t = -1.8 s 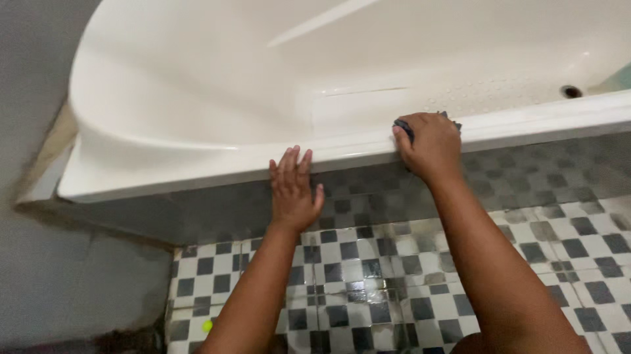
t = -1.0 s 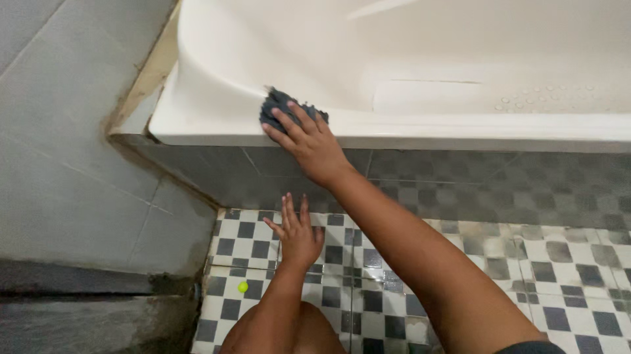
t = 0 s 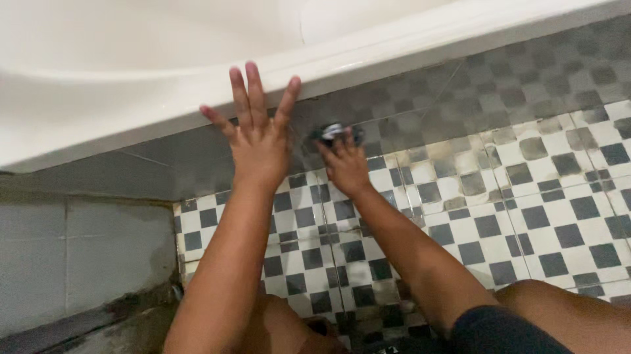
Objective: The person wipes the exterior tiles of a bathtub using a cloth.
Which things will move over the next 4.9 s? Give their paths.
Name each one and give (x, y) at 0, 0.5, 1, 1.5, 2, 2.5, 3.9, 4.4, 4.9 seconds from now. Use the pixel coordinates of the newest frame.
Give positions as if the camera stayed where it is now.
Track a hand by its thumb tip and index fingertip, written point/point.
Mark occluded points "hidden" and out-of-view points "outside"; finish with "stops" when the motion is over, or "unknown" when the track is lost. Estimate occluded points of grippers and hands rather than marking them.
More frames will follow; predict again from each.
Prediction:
dark gray cloth: (336, 135) (401, 135) (336, 155) (322, 149) (424, 112) (398, 119) (365, 88) (200, 114) (191, 135)
left hand: (277, 127)/(290, 88) (274, 118)/(295, 76) (292, 122)/(295, 77) (275, 116)/(289, 74) (266, 122)/(280, 73) (283, 127)/(283, 74) (263, 152)/(269, 101) (263, 253)/(239, 212) (248, 244)/(210, 213)
right hand: (329, 163)/(321, 142) (392, 141)/(419, 135) (349, 151)/(340, 150) (337, 143)/(329, 140) (435, 110)/(430, 107) (409, 115)/(413, 109) (360, 124)/(361, 89) (225, 143)/(177, 122) (226, 159)/(167, 145)

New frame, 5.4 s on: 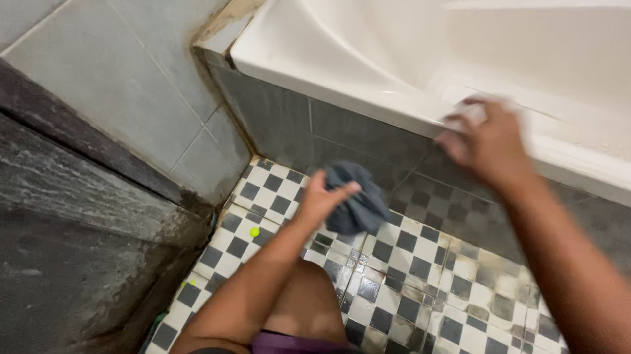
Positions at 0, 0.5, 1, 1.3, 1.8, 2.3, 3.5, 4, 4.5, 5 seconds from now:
dark gray cloth: (355, 200) (204, 79) (382, 115) (385, 117) (354, 134) (274, 119) (418, 131) (250, 86) (411, 131) (225, 69)
left hand: (353, 185)/(344, 173) (202, 71)/(182, 78) (403, 124)/(370, 112) (408, 123)/(371, 110) (370, 136)/(342, 138) (259, 118)/(274, 122) (443, 139)/(412, 117) (262, 81)/(237, 80) (435, 142)/(415, 115) (237, 75)/(216, 69)
right hand: (440, 146)/(447, 124) (471, 106)/(477, 106) (468, 104)/(471, 102) (463, 107)/(468, 101) (459, 106)/(467, 99) (462, 105)/(468, 99) (464, 110)/(473, 100) (447, 129)/(459, 81) (436, 118)/(434, 83) (424, 119)/(433, 84)

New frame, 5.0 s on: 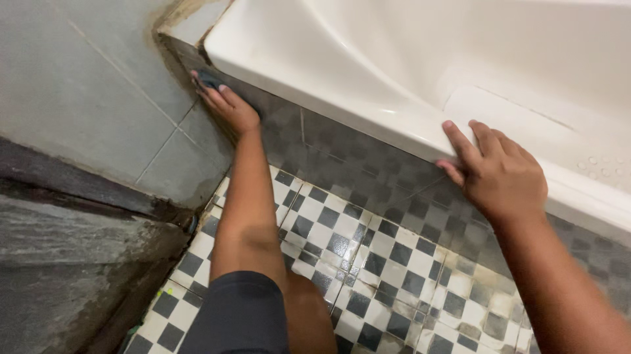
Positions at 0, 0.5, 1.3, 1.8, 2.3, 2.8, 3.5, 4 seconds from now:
dark gray cloth: (208, 82) (346, 162) (239, 84) (259, 106) (284, 113) (293, 134) (371, 147) (308, 114)
left hand: (221, 89)/(198, 80) (359, 156)/(330, 149) (254, 92)/(228, 84) (276, 103)/(261, 105) (308, 109)/(277, 99) (311, 131)/(285, 124) (399, 159)/(374, 137) (333, 127)/(316, 107)
right hand: (437, 162)/(450, 124) (439, 163)/(454, 127) (442, 161)/(459, 125) (445, 160)/(461, 125) (445, 156)/(459, 121) (462, 151)/(461, 122) (471, 153)/(462, 123) (471, 152)/(463, 127)

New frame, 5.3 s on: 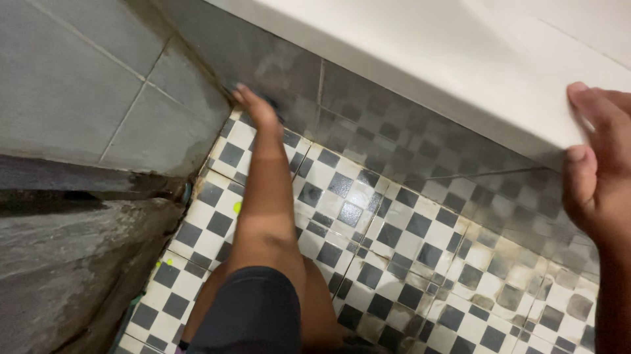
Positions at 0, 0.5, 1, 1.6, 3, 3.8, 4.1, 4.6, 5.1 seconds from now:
dark gray cloth: (254, 99) (227, 36) (269, 100) (304, 125) (377, 146) (338, 143) (311, 130) (337, 148) (256, 104)
left hand: (239, 86)/(237, 90) (235, 52)/(206, 32) (266, 87)/(263, 87) (306, 118)/(305, 120) (396, 152)/(366, 137) (327, 136)/(324, 139) (304, 126)/(303, 127) (325, 142)/(327, 147) (246, 96)/(244, 101)
right hand: (579, 134)/(580, 93) (581, 134)/(585, 99) (578, 126)/(585, 93) (577, 130)/(585, 96) (579, 156)/(584, 118) (589, 158)/(589, 116) (579, 145)/(585, 107) (575, 133)/(585, 95) (572, 128)/(580, 83)

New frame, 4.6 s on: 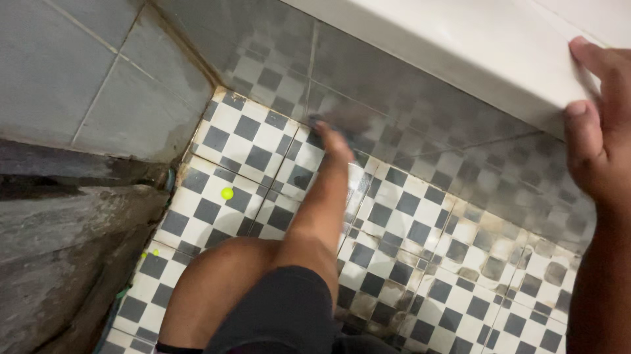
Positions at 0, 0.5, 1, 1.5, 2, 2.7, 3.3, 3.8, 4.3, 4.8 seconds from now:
dark gray cloth: (330, 130) (247, 82) (259, 94) (410, 158) (303, 81) (307, 33) (266, 11) (400, 34) (432, 78) outside
left hand: (318, 122)/(320, 129) (237, 72)/(235, 79) (246, 84)/(257, 91) (383, 143)/(382, 144) (325, 80)/(298, 69) (334, 44)/(300, 18) (281, 7)/outside (420, 73)/(430, 30) (441, 109)/(444, 80) outside
right hand: (578, 92)/(588, 56) (577, 85)/(585, 41) (593, 98)/(602, 47) (581, 83)/(594, 33) (599, 85)/(607, 30) (582, 83)/(587, 34) (583, 81)/(584, 30) (609, 83)/(582, 30) (589, 76)/(570, 33) (558, 74)/(570, 32)

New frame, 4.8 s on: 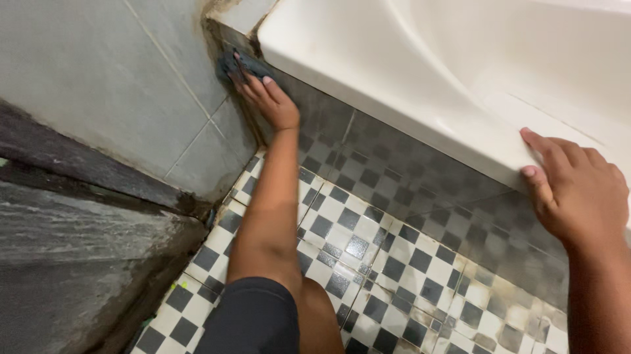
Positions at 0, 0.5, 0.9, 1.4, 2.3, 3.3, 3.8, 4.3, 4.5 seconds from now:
dark gray cloth: (243, 67) (324, 119) (298, 119) (246, 56) (329, 35) outside outside outside outside
left hand: (271, 78)/(245, 64) (343, 133)/(324, 113) (317, 126)/(300, 125) (285, 69)/(262, 51) (352, 65)/(349, 23) (555, 176)/(589, 152) (566, 175)/(556, 169) (568, 160)/(565, 158) (568, 163)/(561, 158)
right hand: (526, 164)/(533, 135) (533, 155)/(538, 132) (531, 161)/(538, 134) (533, 166)/(540, 136) (536, 172)/(546, 135) (620, 270)/outside outside outside outside

